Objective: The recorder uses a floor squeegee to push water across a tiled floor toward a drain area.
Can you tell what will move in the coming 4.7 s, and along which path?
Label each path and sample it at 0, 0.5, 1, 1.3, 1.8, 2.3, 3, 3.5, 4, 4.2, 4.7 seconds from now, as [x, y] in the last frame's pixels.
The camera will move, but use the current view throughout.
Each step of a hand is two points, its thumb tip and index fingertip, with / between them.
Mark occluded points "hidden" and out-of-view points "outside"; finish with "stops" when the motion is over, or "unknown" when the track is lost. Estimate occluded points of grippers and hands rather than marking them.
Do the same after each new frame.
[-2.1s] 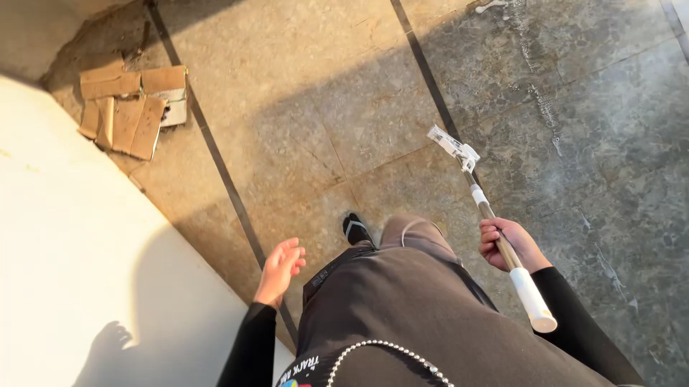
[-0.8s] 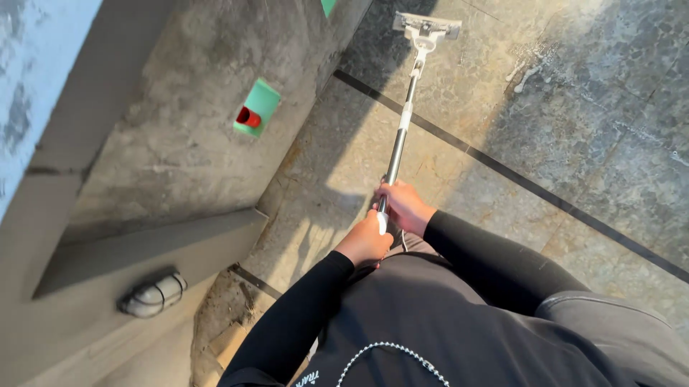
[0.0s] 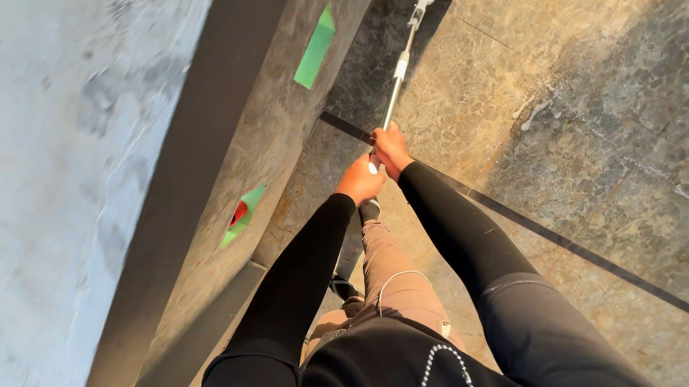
white floor squeegee with metal pole: [402, 68] [349, 149] [292, 279] [299, 280] [417, 132] [418, 133] [328, 291] [429, 172] [472, 137] [441, 192] [385, 306]
left hand: [380, 173]/[375, 163] [327, 263]/[326, 245] outside/[264, 370] outside/[271, 381] [383, 230]/[377, 223] [387, 234]/[382, 225] outside [385, 281]/[381, 267] [437, 238]/[426, 230] [404, 290]/[398, 278] outside
right hand: [377, 131]/[379, 128] [325, 218]/[331, 186] [263, 349]/[271, 317] [263, 353]/[279, 353] [378, 202]/[381, 197] [379, 214]/[379, 191] [281, 382]/[292, 364] [383, 247]/[391, 243] [432, 213]/[432, 198] [399, 261]/[402, 243] outside/[346, 369]

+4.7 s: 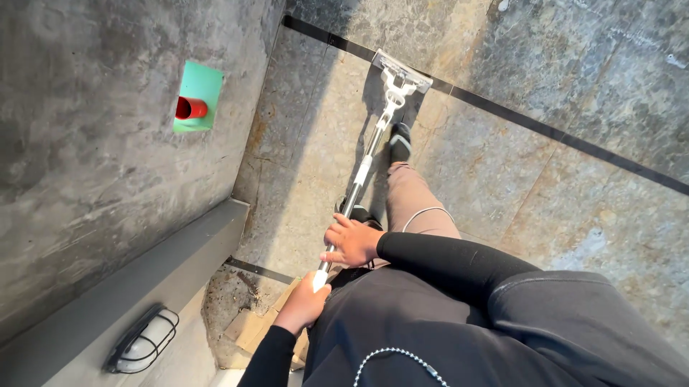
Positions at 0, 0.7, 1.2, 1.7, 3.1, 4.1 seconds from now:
white floor squeegee with metal pole: [364, 170] outside [489, 32] [426, 192] [516, 127] [629, 70]
left hand: [329, 287]/[322, 278] [477, 92]/[467, 93] [456, 148]/[443, 145] [394, 304]/[385, 294] [482, 237]/[475, 229] [580, 177]/[569, 179]
right hand: [326, 260]/[330, 244] [470, 53]/[477, 53] [453, 121]/[451, 104] [392, 280]/[391, 262] [478, 209]/[478, 193] [583, 147]/[588, 144]

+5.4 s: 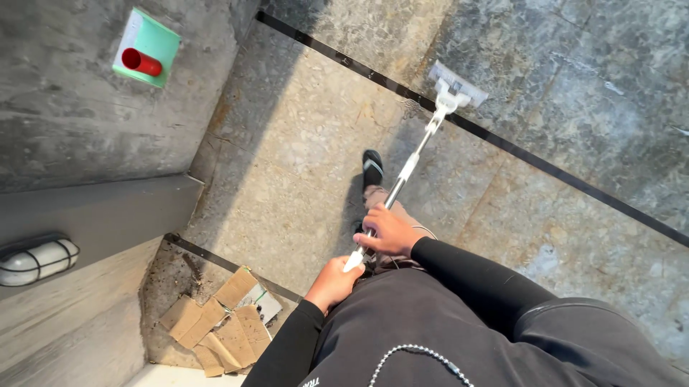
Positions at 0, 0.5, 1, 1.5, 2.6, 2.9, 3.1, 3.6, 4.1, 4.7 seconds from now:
white floor squeegee with metal pole: [409, 167] [320, 45] [215, 68] [202, 16] [163, 74] outside outside outside [232, 53] outside
left hand: [362, 266]/[361, 273] [274, 161]/[279, 160] [173, 180]/[190, 180] [172, 121]/[175, 109] [97, 170]/[108, 156] [138, 91]/[147, 79] [198, 19]/[204, 5] [210, 70]/[215, 58] [169, 147]/[178, 131] [294, 29]/[299, 12]
right hand: [356, 241]/[371, 235] [297, 133]/[304, 129] [209, 147]/[214, 146] [179, 100]/[164, 70] [125, 161]/[111, 145] [136, 65]/[135, 53] outside [214, 63]/[208, 46] [191, 134]/[186, 121] [284, 9]/outside

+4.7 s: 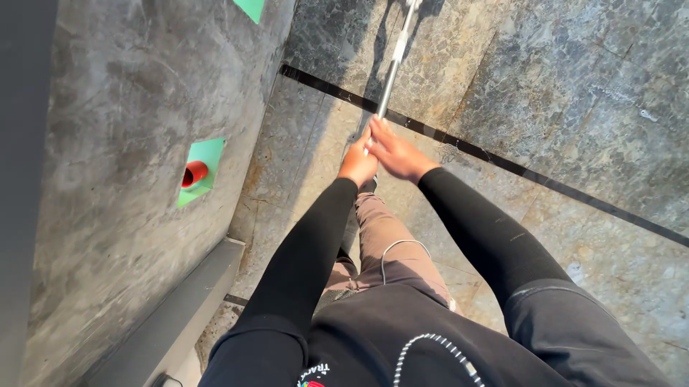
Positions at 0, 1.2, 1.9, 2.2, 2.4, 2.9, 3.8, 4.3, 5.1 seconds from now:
white floor squeegee with metal pole: [401, 46] [462, 60] [379, 254] [414, 221] [467, 155] [504, 134] [500, 193] [570, 109] [529, 233]
left hand: [370, 150]/[371, 127] [437, 151]/[436, 129] [340, 361]/[335, 332] [374, 319]/[371, 293] [431, 249]/[433, 223] [476, 223]/[467, 199] [468, 281]/[465, 254] [532, 190]/[525, 168] [494, 331]/[485, 305]
right hand: [368, 146]/[371, 121] [429, 144]/[432, 122] [354, 352]/[337, 326] [374, 318]/[373, 281] [420, 238]/[428, 208] [471, 218]/[464, 193] [464, 268]/[459, 241] [533, 194]/[521, 174] [506, 327]/[489, 303]

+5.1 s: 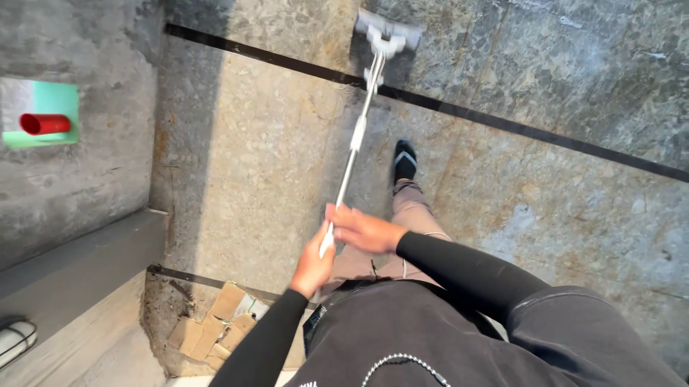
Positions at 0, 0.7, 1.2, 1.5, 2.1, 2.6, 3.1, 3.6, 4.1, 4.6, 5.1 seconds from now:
white floor squeegee with metal pole: [358, 133] [410, 88] [390, 195] [457, 80] [478, 94] [451, 209] [564, 40] [491, 173] [501, 166] [560, 49] [468, 222]
left hand: [330, 243]/[326, 219] [387, 195]/[380, 173] [354, 304]/[349, 279] [434, 183]/[424, 163] [451, 202]/[439, 181] [423, 320]/[412, 293] [542, 142]/[525, 124] [465, 285]/[451, 259] [477, 269]/[465, 247] [531, 148]/[515, 133] [449, 341]/[435, 319]
right hand: [339, 237]/[327, 216] [391, 186]/[384, 167] [369, 297]/[351, 276] [432, 173]/[431, 145] [455, 191]/[452, 164] [436, 310]/[420, 275] [524, 126]/[521, 102] [470, 262]/[454, 237] [475, 249]/[469, 217] [525, 140]/[518, 117] [467, 323]/[440, 306]

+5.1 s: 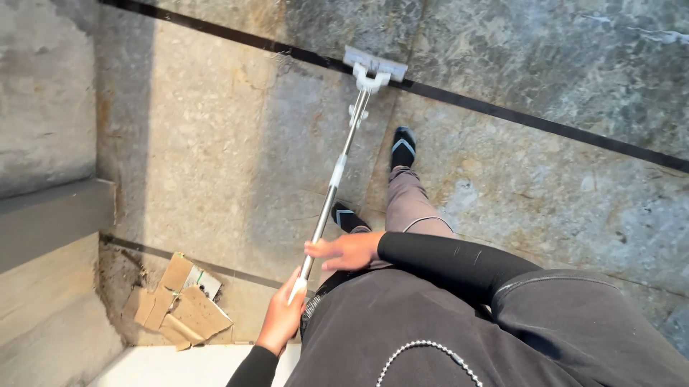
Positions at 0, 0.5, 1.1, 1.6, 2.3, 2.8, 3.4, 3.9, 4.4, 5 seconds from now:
white floor squeegee with metal pole: [338, 171] [374, 30] [340, 70] [292, 126] [304, 28] [238, 144] outside [208, 120] [216, 8] [230, 60]
left hand: [304, 285]/[301, 267] [355, 136]/[349, 122] [319, 180]/[317, 162] [264, 234]/[266, 211] [280, 141]/[283, 127] [202, 263]/[208, 243] [272, 37]/[282, 34] [168, 239]/[178, 221] [200, 122]/[204, 104] [209, 170]/[214, 154]
right hand: [327, 270]/[305, 253] [352, 135]/[352, 111] [322, 181]/[312, 161] [277, 229]/[260, 212] [293, 139]/[287, 109] [223, 246]/[208, 223] [256, 20]/[270, 6] [182, 232]/[183, 205] [207, 111]/[205, 93] [214, 163]/[214, 142]

